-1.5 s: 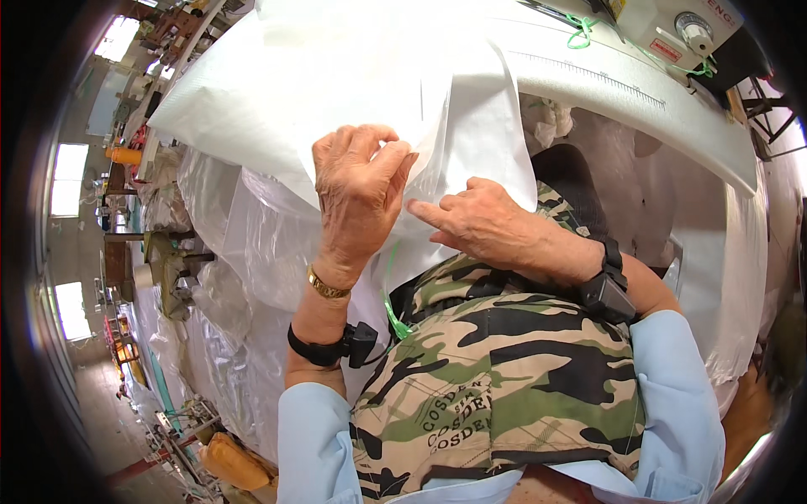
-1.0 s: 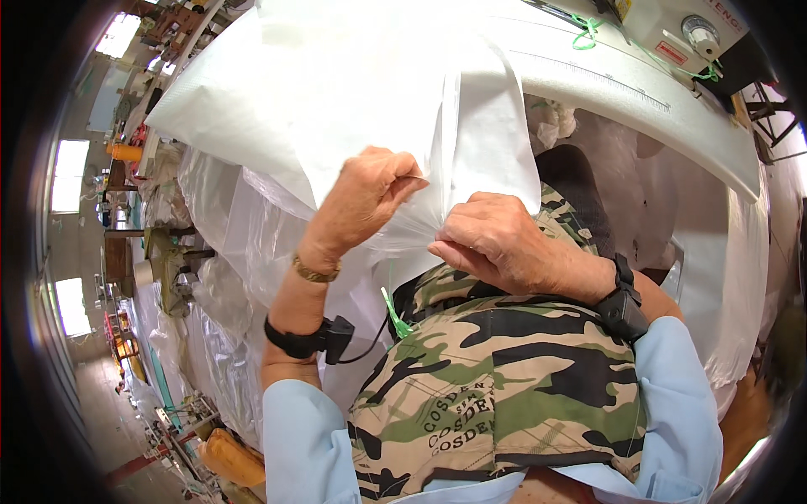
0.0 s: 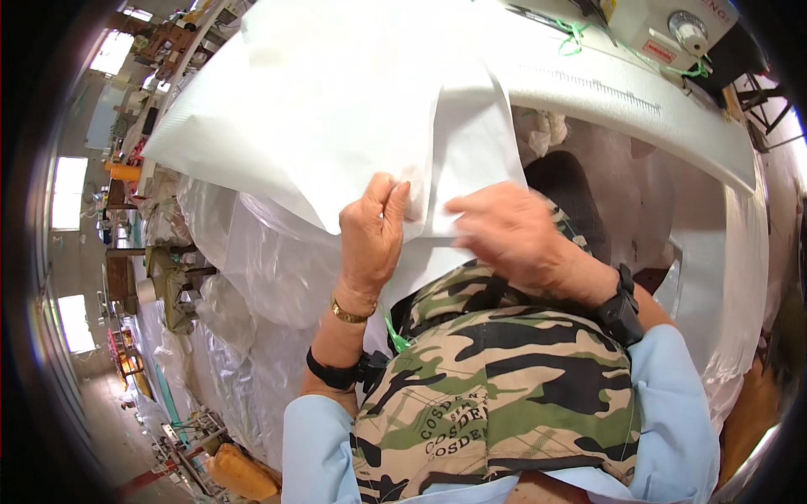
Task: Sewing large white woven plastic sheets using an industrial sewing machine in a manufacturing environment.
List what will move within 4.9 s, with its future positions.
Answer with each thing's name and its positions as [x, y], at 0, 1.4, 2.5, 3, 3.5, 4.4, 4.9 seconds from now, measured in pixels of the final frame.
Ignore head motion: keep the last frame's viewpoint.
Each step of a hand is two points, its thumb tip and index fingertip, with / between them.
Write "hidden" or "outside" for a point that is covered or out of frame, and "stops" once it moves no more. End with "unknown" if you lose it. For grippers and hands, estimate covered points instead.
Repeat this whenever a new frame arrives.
white woven plastic sheet with clear liner: [353, 120] [320, 99] [319, 142] [319, 146] [300, 127] [319, 113] [333, 77]
left hand: [408, 183]/[394, 202] [329, 166]/[327, 168] [407, 214]/[414, 219] [407, 222]/[389, 193] [397, 204]/[378, 176] [396, 210]/[397, 194] [406, 198]/[409, 182]
right hand: [459, 246]/[464, 227] [421, 146]/[428, 121] [425, 204]/[415, 195] [412, 209]/[415, 195] [387, 164]/[387, 151] [419, 65]/[419, 32] [414, 58]/[440, 37]

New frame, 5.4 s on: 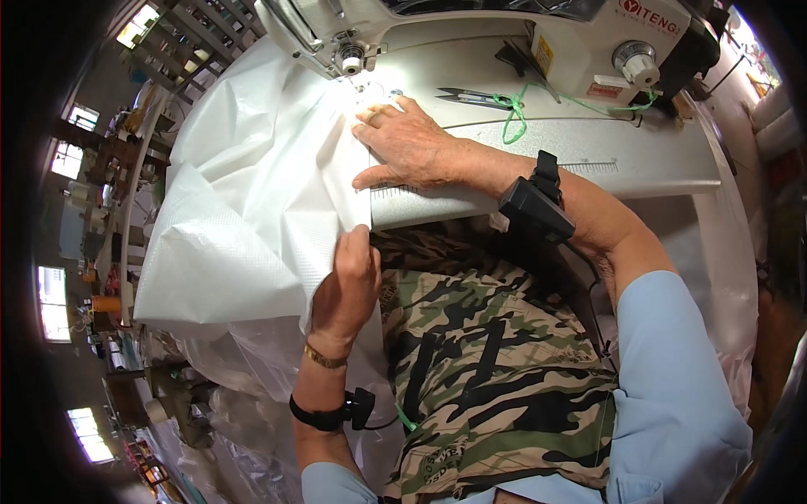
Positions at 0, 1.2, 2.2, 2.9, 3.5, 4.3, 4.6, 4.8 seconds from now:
white woven plastic sheet with clear liner: [265, 202] [252, 200] [239, 192] [280, 223] [282, 195] [269, 317] [289, 301] [296, 289]
left hand: [369, 250]/[363, 237] [363, 174]/[360, 163] [360, 135]/[355, 133] [166, 241]/[168, 231] [211, 265]/[201, 249] [371, 365]/[374, 347] [388, 345]/[372, 330] [352, 349]/[338, 345]
right hand: [353, 186]/[362, 129] [378, 141]/[373, 141] [371, 139]/[367, 129] [396, 141]/[375, 129] [361, 154]/[363, 150] [412, 297]/[422, 287] [384, 282]/[397, 289] [382, 291]/[396, 300]

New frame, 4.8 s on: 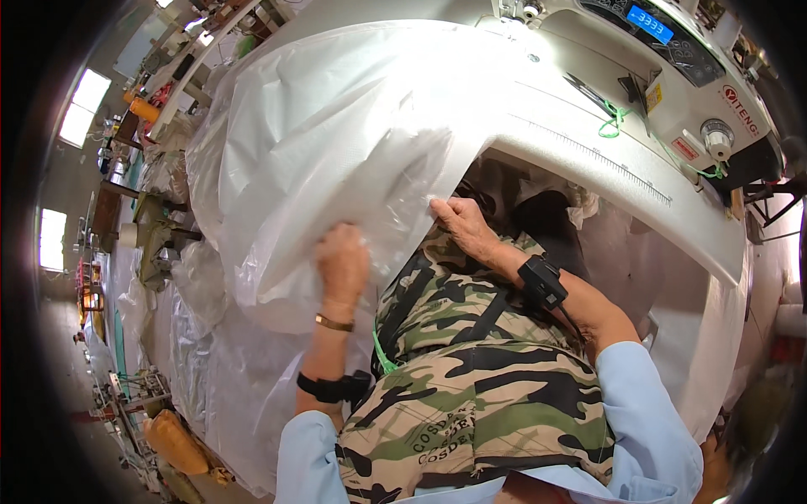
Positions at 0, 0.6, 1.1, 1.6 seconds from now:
white woven plastic sheet with clear liner: [359, 157] [365, 171] [373, 181] [377, 175]
left hand: [366, 245]/[356, 234] [288, 184]/[289, 172] [188, 176]/[166, 202] [365, 235]/[354, 228]
right hand: [432, 201]/[436, 220] [526, 213]/[487, 201] [603, 200]/[542, 166] [606, 203]/[553, 167]

